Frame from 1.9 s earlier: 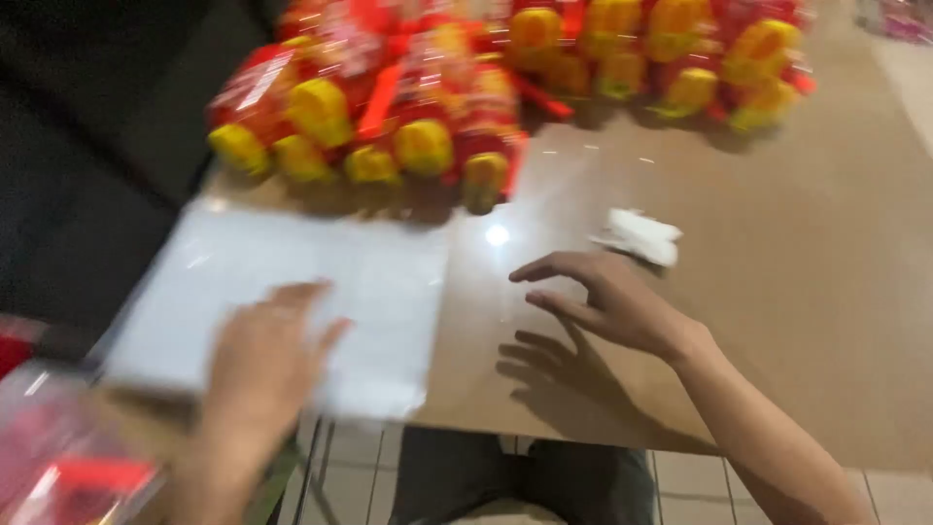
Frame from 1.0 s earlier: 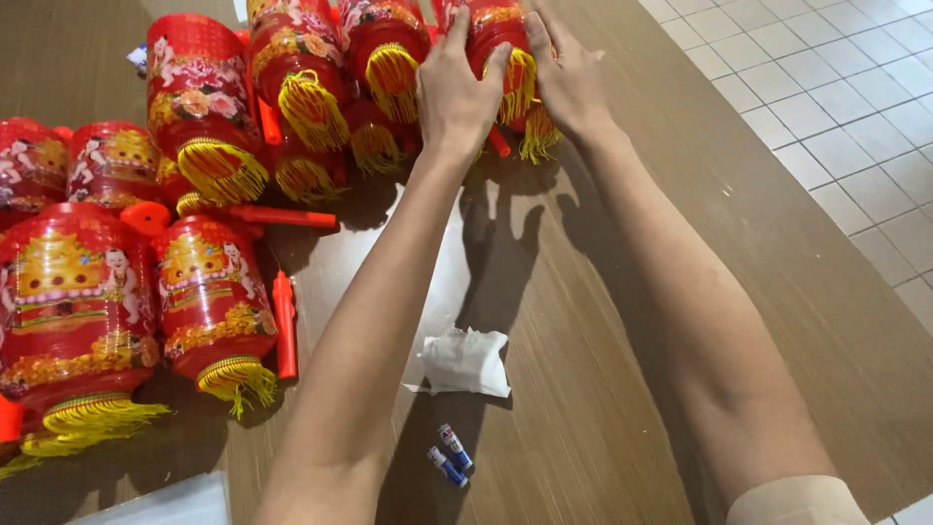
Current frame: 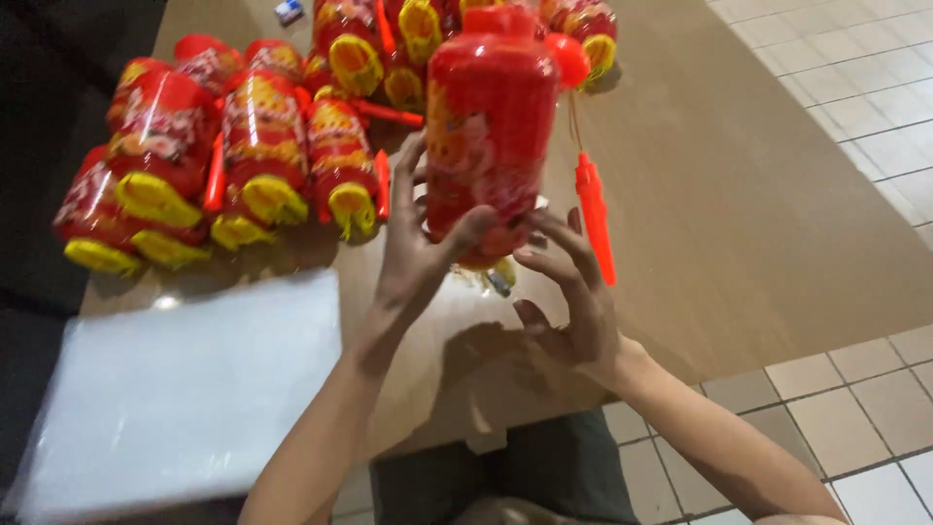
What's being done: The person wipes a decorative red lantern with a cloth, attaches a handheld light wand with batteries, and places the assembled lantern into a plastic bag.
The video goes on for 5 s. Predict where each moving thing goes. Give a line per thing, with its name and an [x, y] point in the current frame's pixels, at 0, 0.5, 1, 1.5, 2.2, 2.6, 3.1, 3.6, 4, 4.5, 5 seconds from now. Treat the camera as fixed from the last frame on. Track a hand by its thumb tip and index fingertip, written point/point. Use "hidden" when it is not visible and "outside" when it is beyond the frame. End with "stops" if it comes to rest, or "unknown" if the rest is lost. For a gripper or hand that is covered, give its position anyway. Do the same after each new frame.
red lantern with yellow tassel: [488, 139] [463, 189] [442, 233] [465, 251] [450, 240] [461, 254] [465, 248] [468, 253] [434, 233] [480, 275] [440, 227]
white wiping cloth: [293, 380] [293, 380] [537, 209] [464, 167] [453, 238] [451, 216] [460, 173] [448, 222] [453, 241] [440, 190] [441, 278]
red lantern handle wand: [595, 216] hidden hidden hidden [512, 228] hidden hidden hidden hidden hidden hidden
left hand: [493, 214]/[425, 133] [427, 245]/[441, 182] [395, 228]/[434, 197] [406, 229]/[458, 217] [376, 219]/[442, 207] [397, 229]/[465, 224] [389, 225]/[454, 214] [404, 233]/[465, 228] [376, 224]/[411, 213] [441, 245]/[468, 223] [375, 219]/[418, 211]
right hand: [514, 306]/[518, 247] [508, 196]/[538, 133] [524, 216]/[523, 192] [493, 205]/[482, 131] [435, 336]/[459, 230] [452, 268]/[464, 185] [526, 209]/[506, 156] [425, 321]/[429, 218] [422, 339]/[452, 235] [440, 242]/[429, 196] [412, 377]/[417, 282]

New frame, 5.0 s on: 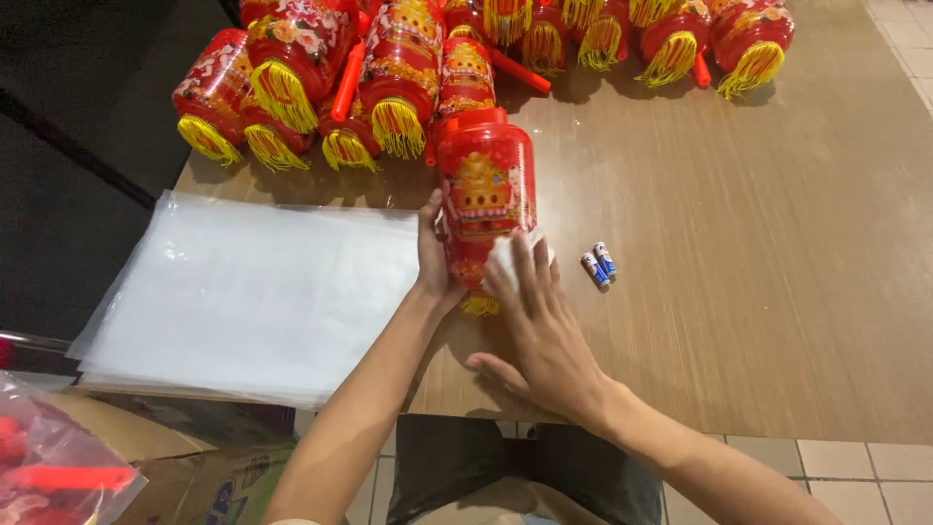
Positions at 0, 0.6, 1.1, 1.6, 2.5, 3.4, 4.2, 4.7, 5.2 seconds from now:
red lantern with yellow tassel: [485, 201] [501, 210] [532, 267] [541, 260] [529, 240] [533, 248] [492, 223] [526, 257] [510, 228]
white wiping cloth: [509, 260] [531, 212] [551, 166] [592, 138] [739, 156] [581, 164] [542, 225] [564, 179] [521, 260]
left hand: [438, 182]/[481, 180] [455, 199]/[491, 199] [489, 214]/[538, 209] [504, 229]/[547, 211] [478, 220]/[534, 225] [485, 202]/[535, 212] [435, 197]/[506, 187] [487, 214]/[541, 225] [451, 206]/[538, 206]
right hand: [464, 363]/[485, 261] [512, 293]/[545, 194] [506, 240]/[518, 160] [613, 142]/[582, 122] [770, 157]/[783, 148] [558, 270]/[589, 172] [520, 332]/[548, 234] [522, 275]/[557, 169] [485, 359]/[507, 270]

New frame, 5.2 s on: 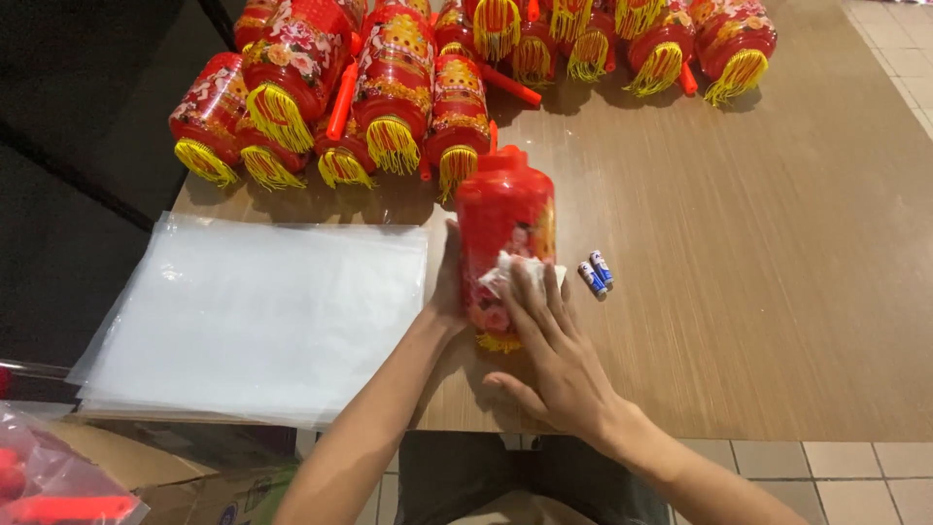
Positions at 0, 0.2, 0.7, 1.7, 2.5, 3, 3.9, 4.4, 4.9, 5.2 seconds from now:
red lantern with yellow tassel: [506, 242] [523, 272] [491, 250] [502, 294] [512, 321] [497, 286] [502, 300] [502, 275] [503, 251] [483, 226]
white wiping cloth: [518, 274] [564, 192] [528, 280] [575, 300] [560, 208] [582, 191] [535, 206] [589, 207] [572, 184] [480, 276]
left hand: [447, 222]/[533, 219] [477, 234]/[549, 243] [443, 211]/[506, 217] [413, 268]/[458, 271] [412, 270]/[459, 272] [409, 277]/[457, 279] [408, 280]/[457, 281] [445, 214]/[504, 216] [449, 203]/[510, 204] [427, 183]/[480, 199]
right hand: [485, 374]/[504, 285] [515, 294]/[558, 194] [498, 383]/[531, 287] [550, 315]/[554, 292] [559, 226]/[568, 195] [561, 189]/[573, 184] [555, 220]/[528, 197] [556, 204]/[571, 190] [578, 226]/[575, 164] [460, 371]/[443, 324]

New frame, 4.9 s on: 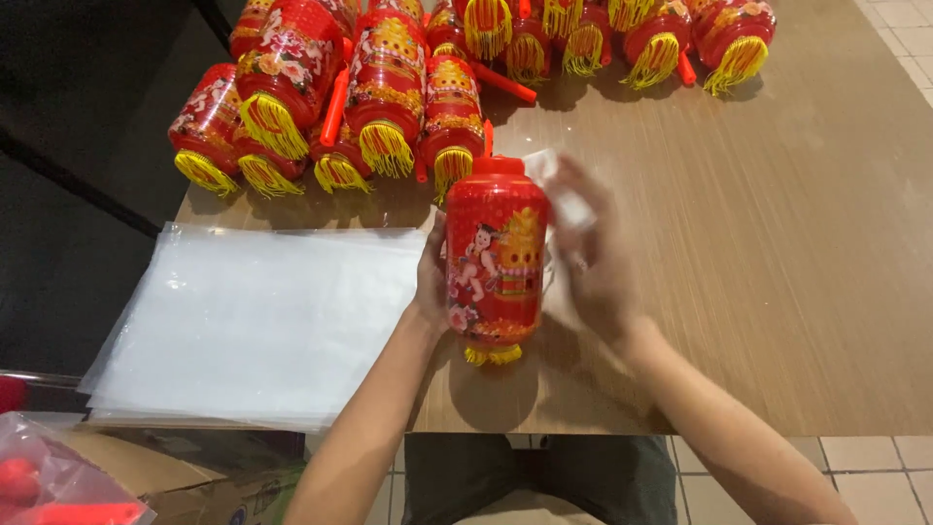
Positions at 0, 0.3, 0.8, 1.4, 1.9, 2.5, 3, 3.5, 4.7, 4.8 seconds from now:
red lantern with yellow tassel: [496, 257] [474, 233] [461, 244] [465, 236] [463, 245] [474, 237] [476, 244] [456, 245] [452, 255] [450, 257]
white wiping cloth: [558, 190] [471, 284] [514, 246] [531, 306] [484, 352] [503, 339] [472, 345] [507, 377] [578, 239] [574, 223]
left hand: [439, 210]/[502, 209] [417, 192]/[470, 206] [403, 222]/[466, 201] [405, 220]/[467, 198] [399, 246]/[442, 209] [419, 249]/[466, 220] [403, 283]/[442, 251] [414, 313]/[448, 277] [442, 324]/[459, 275] [443, 322]/[458, 272]
right hand: [564, 232]/[561, 169] [453, 379]/[434, 334] [475, 362]/[517, 256] [501, 374]/[493, 340] [478, 410]/[519, 344] [430, 425]/[471, 347] [525, 324]/[493, 298] [526, 343]/[513, 359] [533, 246]/[557, 181] [548, 222]/[556, 187]

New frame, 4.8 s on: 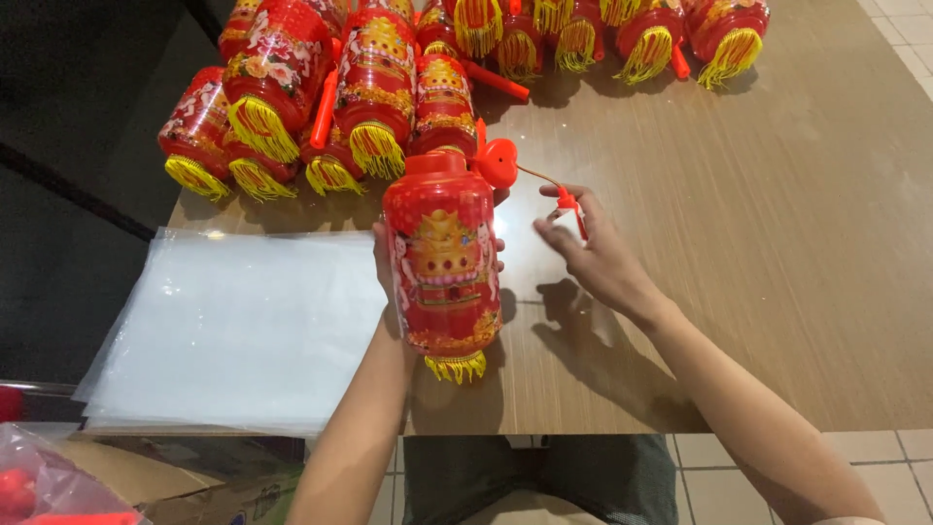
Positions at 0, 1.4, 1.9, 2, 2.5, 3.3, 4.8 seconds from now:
red lantern with yellow tassel: [442, 260] [439, 258] [395, 248] stops
white wiping cloth: [566, 225] hidden [667, 224] [710, 184] [687, 184] [648, 182] [552, 248]
red lantern handle wand: [574, 213] [577, 220] [587, 233] [580, 247] [561, 251] [569, 244] [560, 266]
left hand: [435, 327]/[450, 275] [496, 298]/[493, 171] [548, 237]/[550, 220] [549, 245]/[554, 231] [544, 254]/[534, 232] [541, 258]/[526, 231] [546, 263]/[542, 250]
right hand: [539, 225]/[547, 188] [588, 241]/[593, 221] [635, 223]/[650, 197] [683, 175]/[702, 168] [568, 262]/[561, 236] [674, 202]/[642, 167] [550, 270]/[552, 251]

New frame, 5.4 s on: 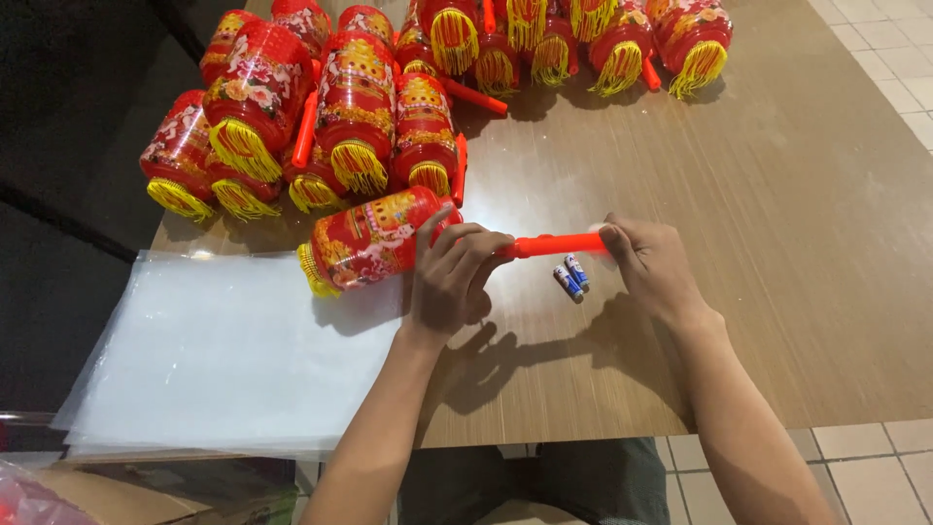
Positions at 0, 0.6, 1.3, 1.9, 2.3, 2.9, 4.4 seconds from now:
white wiping cloth: [599, 229] [522, 252] [613, 230] [548, 251] [626, 237] [534, 255] [545, 262]
red lantern handle wand: [557, 245] [495, 267] [554, 238] [526, 252] [558, 236] [492, 267] [522, 272]
left hand: [511, 250]/[512, 238] [513, 259]/[504, 240] [499, 245]/[498, 228] [515, 252]/[516, 237] [498, 247]/[504, 231] [502, 257]/[517, 245] [526, 276]/[532, 264]
right hand: [603, 227]/[609, 260] [539, 262]/[515, 250] [629, 217]/[619, 252] [538, 262]/[547, 240] [629, 220]/[621, 249] [530, 268]/[525, 241] [548, 272]/[528, 257]

